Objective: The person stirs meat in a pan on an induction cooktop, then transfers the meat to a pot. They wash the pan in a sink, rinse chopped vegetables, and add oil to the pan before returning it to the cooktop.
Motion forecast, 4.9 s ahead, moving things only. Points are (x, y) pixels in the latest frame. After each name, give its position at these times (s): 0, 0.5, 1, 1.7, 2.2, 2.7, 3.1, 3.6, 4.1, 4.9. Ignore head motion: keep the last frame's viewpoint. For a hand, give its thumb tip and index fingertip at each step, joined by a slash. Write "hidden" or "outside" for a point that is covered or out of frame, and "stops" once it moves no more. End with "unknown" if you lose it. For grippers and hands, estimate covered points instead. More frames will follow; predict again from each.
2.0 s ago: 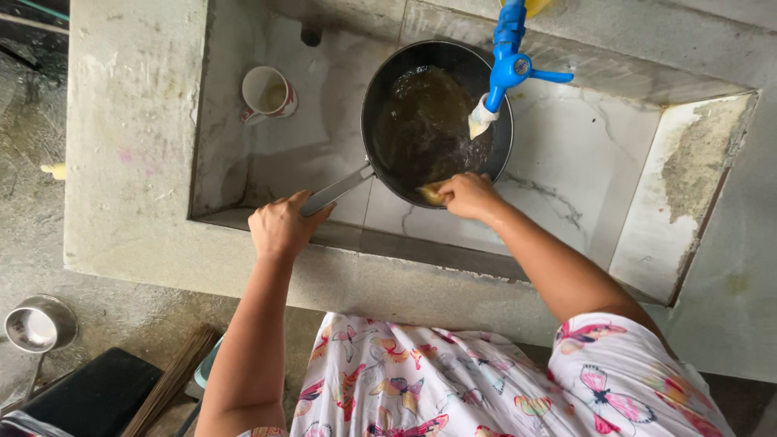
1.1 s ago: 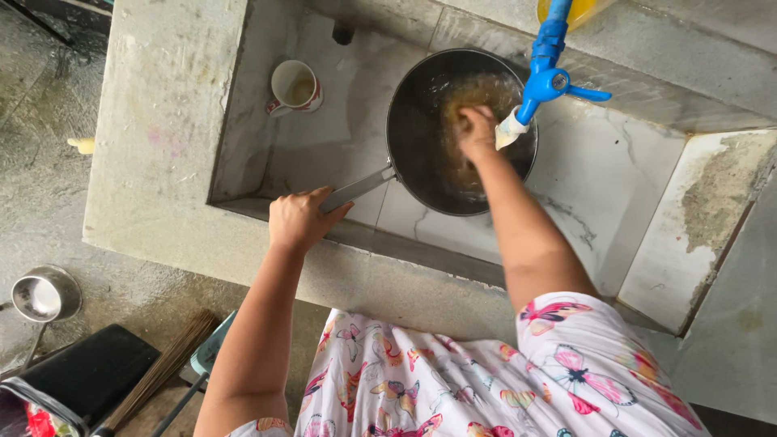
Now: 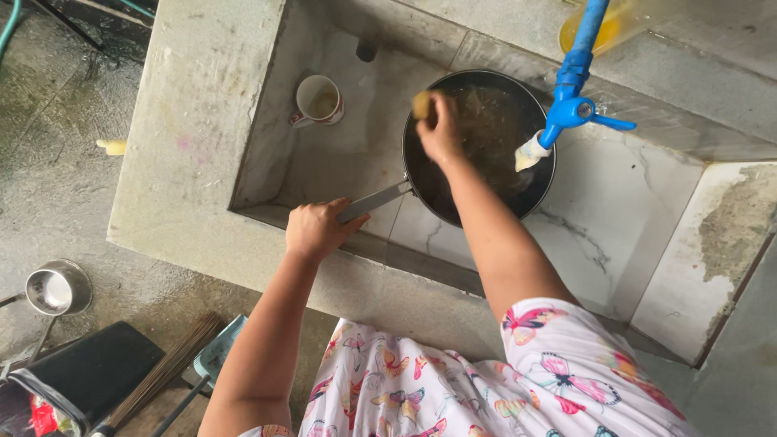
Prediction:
black wok with metal handle: (480, 148) (473, 150) (487, 144) (487, 146) (528, 181) (550, 167) (547, 144) (519, 143) (525, 129) (511, 183)
yellow sponge: (422, 106) (440, 171) (445, 155) outside stops
left hand: (367, 217)/(348, 204) (369, 209)/(349, 204) (371, 206)/(352, 195) (381, 219)/(357, 207) (381, 281)/(382, 274) (393, 271)/(393, 256) (387, 275)/(391, 248) (387, 270)/(387, 243) (398, 275)/(395, 247) (377, 302)/(370, 293)
right hand: (421, 124)/(430, 99) (445, 190)/(443, 172) (446, 166)/(444, 147) (431, 202)/(424, 222) (387, 242)/(393, 241) (413, 262)/(412, 252) (563, 80)/(551, 81) (543, 101)/(542, 121) (408, 230)/(404, 230) (387, 275)/(388, 270)

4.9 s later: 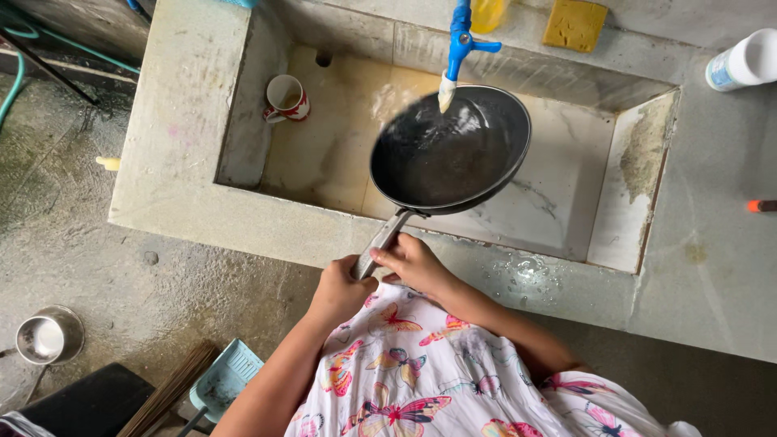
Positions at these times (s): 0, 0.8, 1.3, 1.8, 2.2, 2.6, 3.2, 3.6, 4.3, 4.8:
black wok with metal handle: (450, 149) (537, 143) (537, 180) (649, 247) outside outside outside outside outside outside
blue faucet lever: (483, 46) (441, 50) (505, 105) hidden hidden hidden hidden hidden hidden hidden
left hand: (372, 280)/(365, 277) (446, 292)/(444, 278) (424, 311)/(430, 296) (537, 369)/(548, 353) outside outside outside outside outside outside
right hand: (373, 251)/(375, 250) (406, 109)/(439, 60) (628, 358)/(619, 318) outside outside outside outside outside outside outside

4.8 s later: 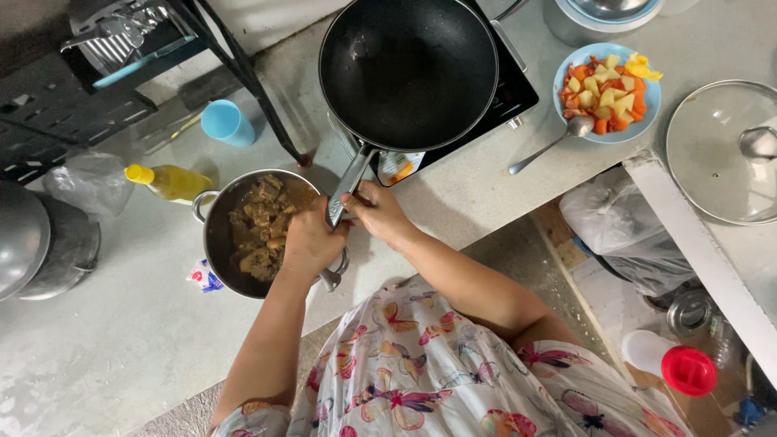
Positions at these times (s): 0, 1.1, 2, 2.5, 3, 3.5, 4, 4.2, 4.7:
light blue bowl of chopped vegetables: (607, 93) (607, 93) (607, 93) (607, 93) (607, 93) (593, 78) (610, 91) (628, 111) (471, 189)
small metal spoon: (552, 143) (552, 143) (552, 143) (552, 143) (552, 143) (547, 120) (483, 156) (442, 191) (365, 285)
small yellow wrapper: (642, 68) (642, 68) (642, 68) (642, 68) (642, 68) (642, 68) (650, 63) (668, 80) (467, 136)
left hand: (345, 222)/(332, 212) (382, 205)/(353, 177) (457, 226)/(448, 212) (455, 230)/(447, 217) (511, 185)/(505, 167) (523, 139)/(524, 132) (487, 187)/(484, 183) (457, 224)/(452, 219) (387, 324)/(394, 320)
right hand: (344, 196)/(341, 197) (524, 130)/(504, 97) (510, 92)/(515, 78) (495, 84)/(488, 65) (598, 147)/(600, 144) (616, 119)/(623, 113) (636, 129)/(646, 115) (656, 151)/(665, 131) (541, 197)/(529, 164)

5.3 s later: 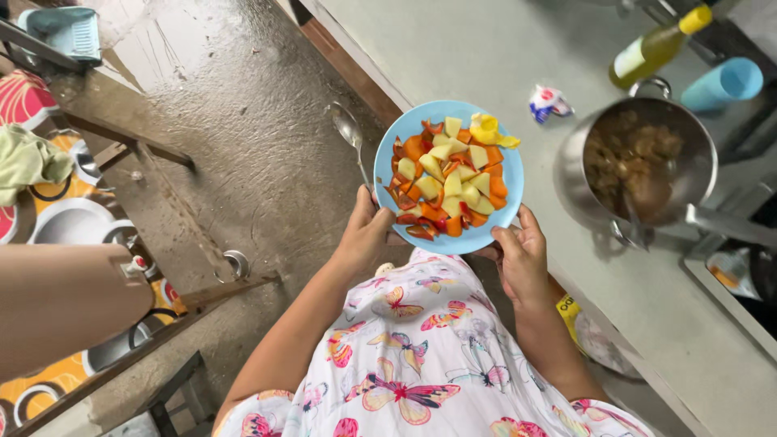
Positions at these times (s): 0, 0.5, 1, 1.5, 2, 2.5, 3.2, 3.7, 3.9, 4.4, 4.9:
light blue bowl of chopped vegetables: (449, 177) (408, 94) outside outside outside outside outside outside outside outside outside
small metal spoon: (356, 143) (339, 79) outside outside outside outside outside stops
small yellow wrapper: (490, 131) (434, 36) outside (493, 3) hidden hidden hidden hidden hidden hidden hidden
left hand: (393, 206)/(391, 198) (371, 149)/(370, 138) (347, 80)/(346, 74) outside outside outside outside outside outside outside outside
right hand: (495, 227)/(500, 200) (445, 87)/(447, 54) (506, 34)/(519, 25) outside outside outside outside outside outside outside outside

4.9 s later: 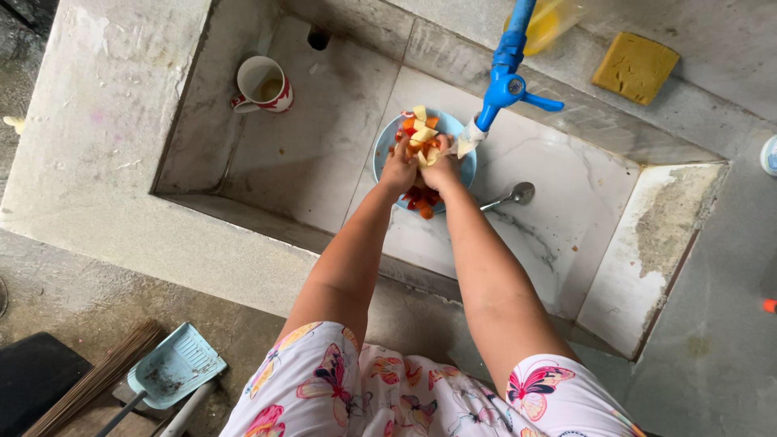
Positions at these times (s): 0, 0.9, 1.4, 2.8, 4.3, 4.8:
blue faucet lever: (540, 101) (540, 101) (540, 101) (540, 101) (540, 101) (394, 73)
light blue bowl of chopped vegetables: (425, 160) (425, 160) (425, 160) (419, 170) (363, 150) (371, 151)
left hand: (415, 157)/(407, 129) (420, 207)/(393, 149) (415, 180)/(409, 153) (434, 219)/(430, 148) (321, 130)/(332, 118) (329, 121)/(339, 107)
right hand: (414, 156)/(436, 130) (413, 165)/(419, 145) (437, 181)/(452, 154) (472, 193)/(483, 179) (426, 176)/(447, 159) (409, 128)/(429, 86)

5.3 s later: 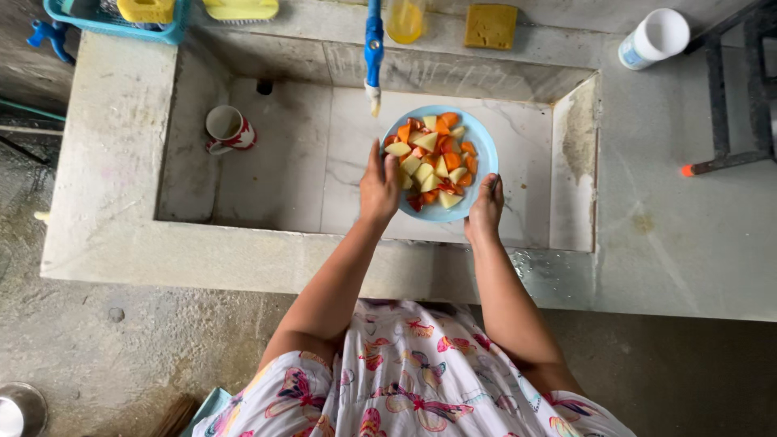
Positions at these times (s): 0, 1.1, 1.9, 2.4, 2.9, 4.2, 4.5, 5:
light blue bowl of chopped vegetables: (439, 163) (503, 158) (533, 171) (568, 226) (601, 214) (586, 192) stops
knife with blue-grey handle: hidden hidden hidden hidden hidden hidden outside (712, 216)
left hand: (394, 156)/(380, 139) (521, 199)/(511, 124) (547, 213)/(552, 142) (612, 263)/(619, 208) (650, 240)/(645, 192) (635, 179)/(631, 168) (610, 173)/(605, 169) (608, 186)/(610, 177)
right hand: (492, 176)/(482, 167) (551, 164)/(545, 154) (585, 190)/(585, 175) (624, 248)/(606, 239) (650, 217)/(648, 216) unknown

